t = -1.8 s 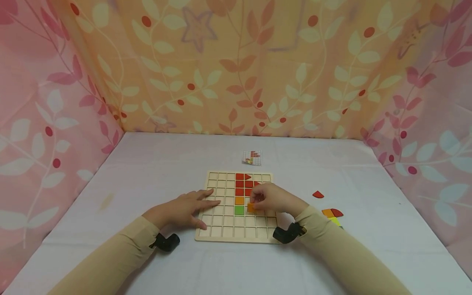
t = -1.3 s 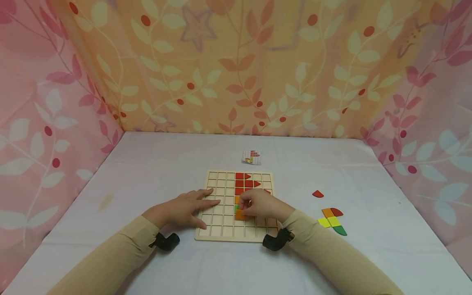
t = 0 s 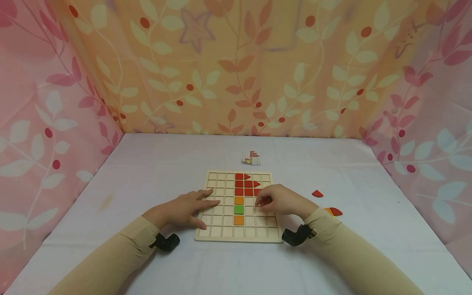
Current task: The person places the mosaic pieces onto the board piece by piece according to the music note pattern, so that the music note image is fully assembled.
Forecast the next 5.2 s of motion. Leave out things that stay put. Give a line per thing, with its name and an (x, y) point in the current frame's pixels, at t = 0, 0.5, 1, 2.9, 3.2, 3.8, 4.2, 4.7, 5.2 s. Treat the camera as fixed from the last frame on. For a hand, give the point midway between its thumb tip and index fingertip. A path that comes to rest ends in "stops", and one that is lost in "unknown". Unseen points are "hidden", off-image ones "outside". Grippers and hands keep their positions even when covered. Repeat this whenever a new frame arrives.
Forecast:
red quarter-circle tile: (315, 233) (315, 233) (315, 233) (303, 226) (283, 221) (250, 222) (240, 228) (239, 231) (238, 231)
right hand: (258, 210) (292, 212) (313, 225) (304, 230) (284, 224) (249, 222) (240, 227) (240, 232) (237, 232)

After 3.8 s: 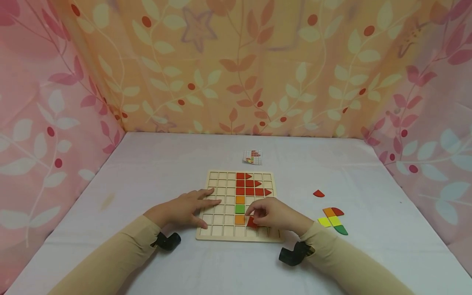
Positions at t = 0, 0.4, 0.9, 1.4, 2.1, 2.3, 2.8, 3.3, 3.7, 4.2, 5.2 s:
red quarter-circle tile: (251, 222) (241, 227) (240, 231) stops
red quarter-circle tile: (319, 194) (319, 194) (319, 194) (319, 194) (319, 194) (319, 194) (319, 194) (319, 194) (318, 194) (314, 193) (282, 195)
right hand: (250, 222) (241, 227) (241, 231) (238, 232) (260, 210) (275, 201) (308, 193) (321, 195) (318, 197) (314, 196) (277, 196)

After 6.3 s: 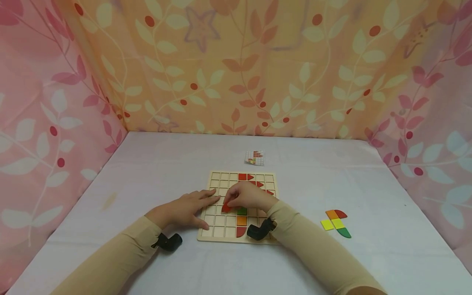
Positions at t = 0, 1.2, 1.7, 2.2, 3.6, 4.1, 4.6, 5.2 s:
right hand: (224, 206) (221, 212) (225, 209) (253, 197) (339, 213) (341, 217) (336, 216) (335, 215)

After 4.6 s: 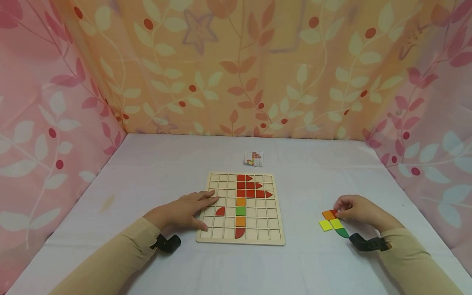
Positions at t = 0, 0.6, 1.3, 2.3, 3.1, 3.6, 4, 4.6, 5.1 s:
red quarter-circle tile: (336, 213) (333, 213) (295, 197) (236, 204) (232, 209) stops
right hand: (335, 216) (333, 216) (294, 199) (236, 206) (232, 211) stops

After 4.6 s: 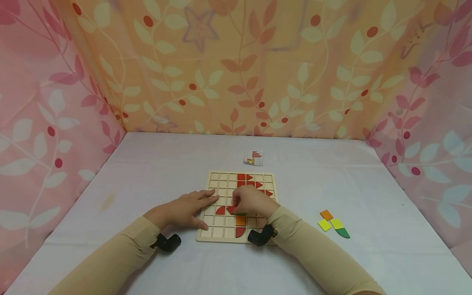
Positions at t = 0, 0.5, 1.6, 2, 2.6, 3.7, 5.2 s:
orange square tile: (326, 215) (326, 215) (326, 215) (326, 215) (326, 215) (324, 214) (225, 212)
right hand: (233, 212) (232, 214) (245, 203) (279, 197) (322, 208) (324, 216) (224, 211)

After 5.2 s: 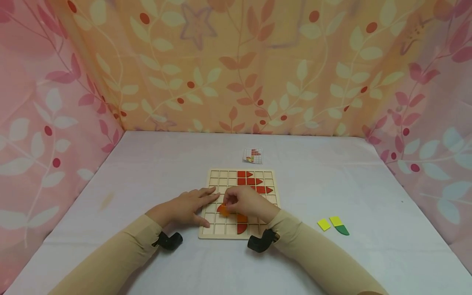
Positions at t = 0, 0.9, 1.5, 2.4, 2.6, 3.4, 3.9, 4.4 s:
yellow square tile: (324, 225) (324, 225) (324, 225) (324, 225) (324, 225) (324, 225) (324, 223) (300, 210)
right hand: (223, 209) (219, 218) (226, 214) (289, 207) (303, 212) (324, 228) (324, 226) (300, 211)

